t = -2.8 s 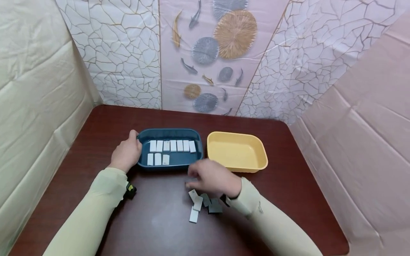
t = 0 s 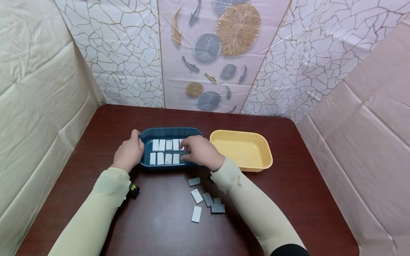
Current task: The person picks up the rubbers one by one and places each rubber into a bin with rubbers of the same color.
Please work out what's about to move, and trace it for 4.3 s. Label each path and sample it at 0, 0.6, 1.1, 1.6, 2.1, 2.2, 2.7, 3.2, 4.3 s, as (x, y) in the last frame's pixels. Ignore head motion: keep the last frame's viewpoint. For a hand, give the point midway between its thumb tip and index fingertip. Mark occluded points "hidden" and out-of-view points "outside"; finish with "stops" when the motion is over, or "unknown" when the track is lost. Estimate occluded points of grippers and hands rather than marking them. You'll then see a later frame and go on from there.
white rubber: (197, 196) (197, 197) (198, 197) (193, 168) (187, 153) (186, 154) (183, 159) stops
right hand: (184, 154) (202, 199) (203, 198) (198, 169) (191, 155) (190, 156) (188, 158) (189, 158) (201, 209)

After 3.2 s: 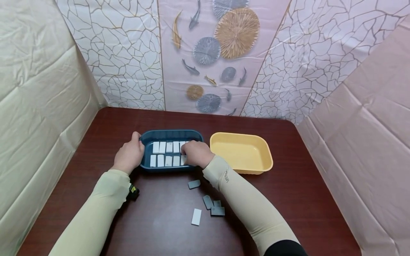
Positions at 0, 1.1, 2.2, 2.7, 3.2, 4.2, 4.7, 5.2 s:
white rubber: (197, 217) (197, 217) (199, 170) (193, 156) (190, 160) stops
left hand: (146, 139) (147, 140) (146, 140) (146, 140) (146, 140) (145, 140) (142, 140) (198, 149)
right hand: (188, 159) (200, 211) (203, 171) (196, 158) (196, 159) (197, 150) (204, 182) (197, 186)

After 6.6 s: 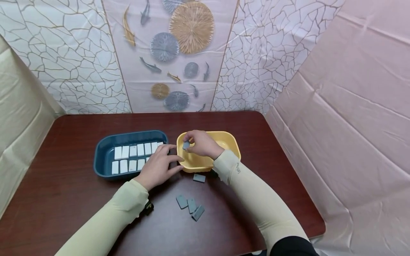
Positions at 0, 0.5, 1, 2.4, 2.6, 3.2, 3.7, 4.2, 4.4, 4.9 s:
gray rubber: (182, 201) (182, 201) (182, 201) (182, 201) (182, 201) (180, 198) (192, 152) (191, 148) stops
right hand: (189, 146) (187, 148) (188, 149) (192, 201) (188, 204) (185, 196) (197, 153) (197, 147) stops

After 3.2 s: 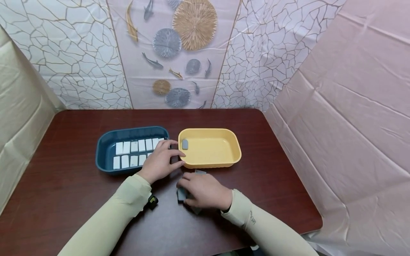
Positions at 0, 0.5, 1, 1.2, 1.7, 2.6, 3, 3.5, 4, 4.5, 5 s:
gray rubber: (181, 193) (194, 149) (192, 145) stops
gray rubber: (201, 172) (201, 172) (201, 172) (201, 172) (201, 172) (201, 172) (200, 175) (199, 180) (199, 184) (204, 157) (203, 143)
right hand: (187, 192) (199, 149) (198, 144) (198, 144) (198, 144) (208, 170) (203, 180) (204, 181) (202, 183) (207, 158) (207, 144)

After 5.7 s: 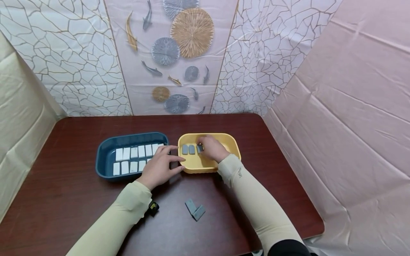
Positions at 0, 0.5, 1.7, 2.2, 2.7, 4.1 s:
gray rubber: (199, 213) (199, 213) (198, 214) (198, 212) (206, 186) (208, 148)
right hand: (204, 149) (203, 150) (206, 207) (202, 214) (208, 190) (211, 151)

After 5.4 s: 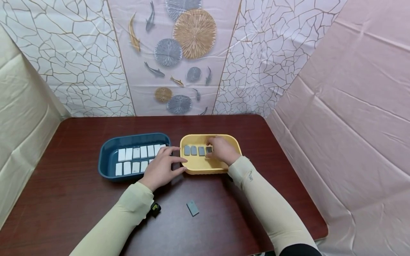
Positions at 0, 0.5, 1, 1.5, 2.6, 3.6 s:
gray rubber: (193, 208) (193, 208) (193, 208) (192, 209) (211, 161) (218, 150)
right hand: (211, 151) (204, 159) (199, 189) (196, 214) (212, 162) (220, 151)

